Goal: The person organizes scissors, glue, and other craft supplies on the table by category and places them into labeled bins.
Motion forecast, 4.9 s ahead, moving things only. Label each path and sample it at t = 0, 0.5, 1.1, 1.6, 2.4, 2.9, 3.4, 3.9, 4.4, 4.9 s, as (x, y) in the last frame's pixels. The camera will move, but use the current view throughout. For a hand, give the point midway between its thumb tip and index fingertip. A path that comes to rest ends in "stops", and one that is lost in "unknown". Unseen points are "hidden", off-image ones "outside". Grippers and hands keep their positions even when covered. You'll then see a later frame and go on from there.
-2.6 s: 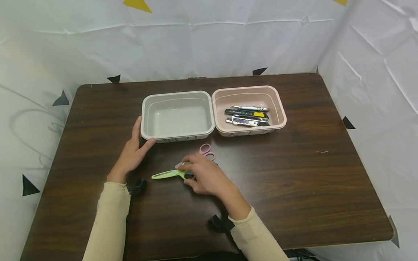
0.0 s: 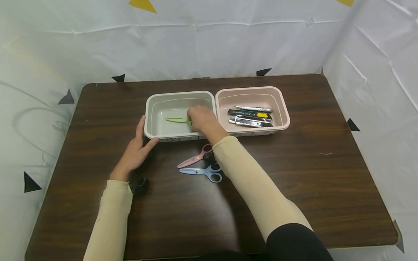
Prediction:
right hand: (197, 125) (196, 125) (184, 116) (190, 131) (210, 169) (210, 172) (210, 171) (210, 172) (211, 172) (213, 181)

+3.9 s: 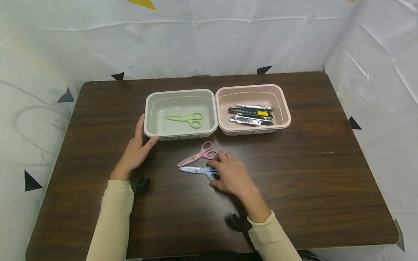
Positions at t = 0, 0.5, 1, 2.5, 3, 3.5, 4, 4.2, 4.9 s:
blue scissors: (201, 170) (202, 171) (204, 178) (185, 148) (176, 116) (178, 116) (182, 123) stops
right hand: (210, 171) (211, 172) (213, 180) (196, 150) (186, 123) (187, 121) (190, 126) (192, 125) (194, 123)

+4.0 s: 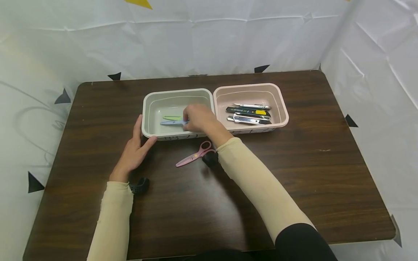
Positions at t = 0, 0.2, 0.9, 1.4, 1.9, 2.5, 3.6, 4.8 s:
pink scissors: (197, 155) (197, 155) (197, 155) (197, 155) (197, 155) (197, 155) (196, 157) (197, 171)
right hand: (188, 126) (190, 125) (192, 123) (186, 118) (183, 126) (189, 150) (201, 154) (204, 169)

